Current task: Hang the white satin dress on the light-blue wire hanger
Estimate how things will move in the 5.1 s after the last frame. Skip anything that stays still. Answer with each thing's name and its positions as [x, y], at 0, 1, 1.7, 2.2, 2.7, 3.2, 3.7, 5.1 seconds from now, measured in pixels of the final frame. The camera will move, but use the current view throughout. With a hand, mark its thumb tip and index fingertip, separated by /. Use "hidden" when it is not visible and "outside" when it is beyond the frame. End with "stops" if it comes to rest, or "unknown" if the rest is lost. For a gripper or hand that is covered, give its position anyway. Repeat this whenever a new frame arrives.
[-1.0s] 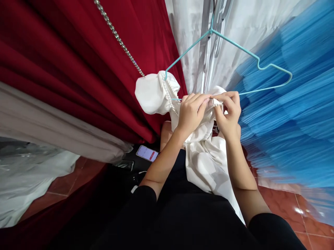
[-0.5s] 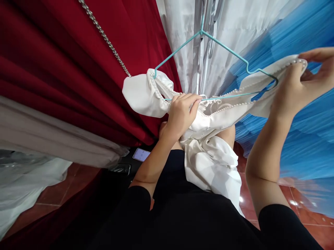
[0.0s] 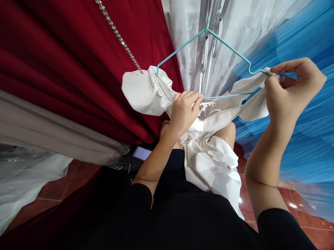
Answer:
white satin dress: [205, 139] [200, 137] [201, 139] [200, 140] [198, 136] [202, 141] [204, 141] [198, 146]
left hand: [200, 98]/[203, 101] [151, 147]/[144, 145] [152, 142]/[141, 142] [170, 89]/[154, 76] [120, 86]/[125, 86] [191, 102]/[198, 96] [187, 100]/[197, 98] [139, 111]/[135, 107]
right hand: [268, 80]/[267, 71] [201, 101]/[194, 96] [201, 101]/[194, 97] [201, 102]/[195, 97] [202, 103]/[194, 100] [202, 103]/[193, 98] [234, 84]/[238, 70] [205, 101]/[201, 101]

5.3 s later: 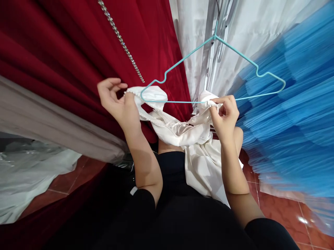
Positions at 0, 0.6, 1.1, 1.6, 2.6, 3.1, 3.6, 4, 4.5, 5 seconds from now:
white satin dress: [199, 147] [202, 145] [204, 145] [206, 143] [202, 144] [201, 145] [204, 146] [206, 145] [207, 144] [207, 148]
left hand: [132, 85]/[124, 83] [185, 84]/[188, 81] [203, 99]/[208, 103] [201, 100]/[205, 105] [174, 90]/[170, 77] [141, 95]/[140, 89] [197, 103]/[204, 100] [196, 104]/[204, 103] [188, 104]/[197, 103] [194, 103]/[203, 102]
right hand: [212, 105]/[210, 106] [214, 104]/[211, 103] [262, 106]/[269, 100] [291, 76]/[289, 73] [206, 103]/[200, 100] [203, 102]/[200, 100] [205, 105]/[202, 101] [235, 93]/[261, 70] [288, 76]/[281, 75] [210, 108]/[211, 101]

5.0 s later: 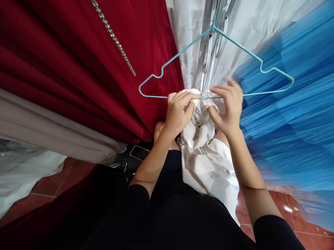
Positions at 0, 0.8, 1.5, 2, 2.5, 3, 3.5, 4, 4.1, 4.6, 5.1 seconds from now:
light-blue wire hanger: [213, 65] [213, 68] [213, 65] [213, 64] [212, 65] [211, 68] [212, 66] [211, 65] [212, 66] [203, 64] [210, 64]
white satin dress: [204, 147] [196, 147] [197, 147] [201, 145] [202, 144] [203, 143] [202, 143] [198, 142] [197, 142] [195, 145] [203, 145]
left hand: [190, 100]/[200, 100] [131, 78]/[119, 72] [165, 69]/[162, 63] [200, 96]/[207, 98] [195, 99]/[204, 101] [193, 98]/[204, 101] [196, 98]/[206, 100] [171, 85]/[171, 70] [163, 77]/[164, 67] [141, 97]/[140, 94] [193, 100]/[197, 103]
right hand: [208, 106]/[208, 98] [207, 104]/[202, 97] [204, 106]/[200, 96] [220, 108]/[229, 97] unknown

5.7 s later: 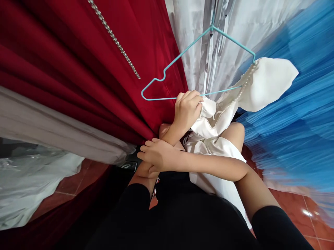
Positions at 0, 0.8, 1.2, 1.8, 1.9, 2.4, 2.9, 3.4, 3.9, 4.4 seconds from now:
light-blue wire hanger: [211, 64] [204, 64] [199, 62] [214, 63] [212, 65] [215, 66] [215, 67] [216, 66] [212, 66] [209, 66]
white satin dress: [214, 142] [210, 149] [215, 144] [211, 150] [209, 150] [203, 151] [204, 148] [207, 148] [210, 142] [206, 144]
left hand: [197, 102]/[201, 105] [194, 102]/[198, 105] [189, 101]/[192, 104] [197, 104]/[201, 107] [198, 105]/[201, 109] [145, 110]/[142, 107] [169, 73]/[163, 66] [203, 101]/[212, 99] [198, 100]/[209, 100] [195, 99]/[206, 99]
right hand: [149, 170]/[145, 160] [201, 105]/[201, 101] [281, 68]/[271, 64] [220, 106]/[213, 98] [214, 103]/[206, 96] [213, 100]/[207, 98] [215, 101]/[208, 99] [236, 105]/[237, 97] [294, 74]/[304, 74] [204, 96]/[202, 92]

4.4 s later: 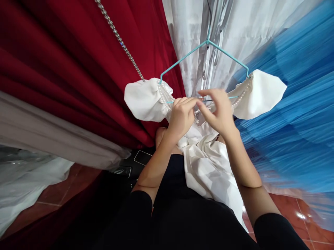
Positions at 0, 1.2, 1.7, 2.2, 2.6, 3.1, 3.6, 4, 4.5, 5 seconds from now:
white satin dress: [204, 147] [204, 150] [206, 148] [214, 149] [210, 156] [206, 155] [205, 152] [203, 150] [207, 145] [205, 147]
left hand: [193, 104]/[203, 104] [170, 114]/[169, 112] [188, 108]/[196, 104] [190, 107]/[197, 107] [195, 106]/[202, 105] [149, 117]/[141, 110] [177, 88]/[171, 77] [195, 103]/[203, 107] [193, 104]/[203, 107] [193, 104]/[200, 106]
right hand: [201, 101]/[199, 98] [199, 106]/[190, 103] [234, 95]/[235, 86] [273, 95]/[272, 93] [208, 110]/[205, 105] [213, 108]/[204, 105] [207, 109]/[203, 104] [218, 112]/[212, 110] [285, 72]/[292, 64] [201, 107]/[197, 101]

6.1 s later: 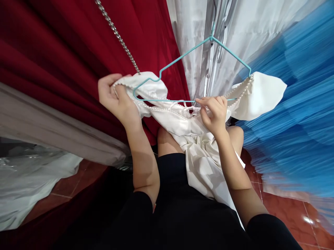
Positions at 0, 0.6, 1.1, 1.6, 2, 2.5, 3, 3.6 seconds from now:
light-blue wire hanger: [208, 71] [211, 71] [208, 70] [216, 72] [215, 71] [217, 71] stops
white satin dress: [199, 144] [206, 150] [211, 147] [209, 152] [202, 155] [203, 153] [202, 153] [206, 149]
left hand: [121, 82]/[123, 81] [192, 106]/[200, 102] [192, 104]/[197, 105] [198, 104]/[205, 104] [155, 114]/[154, 111] [148, 81]/[140, 76] [153, 67]/[145, 69] [206, 103]/[214, 105]
right hand: [204, 106]/[194, 103] [211, 106]/[204, 101] [295, 73]/[287, 66] [220, 111]/[216, 105] [216, 103]/[213, 102] [218, 104]/[214, 102] [218, 105]/[213, 104] [223, 109]/[220, 103]

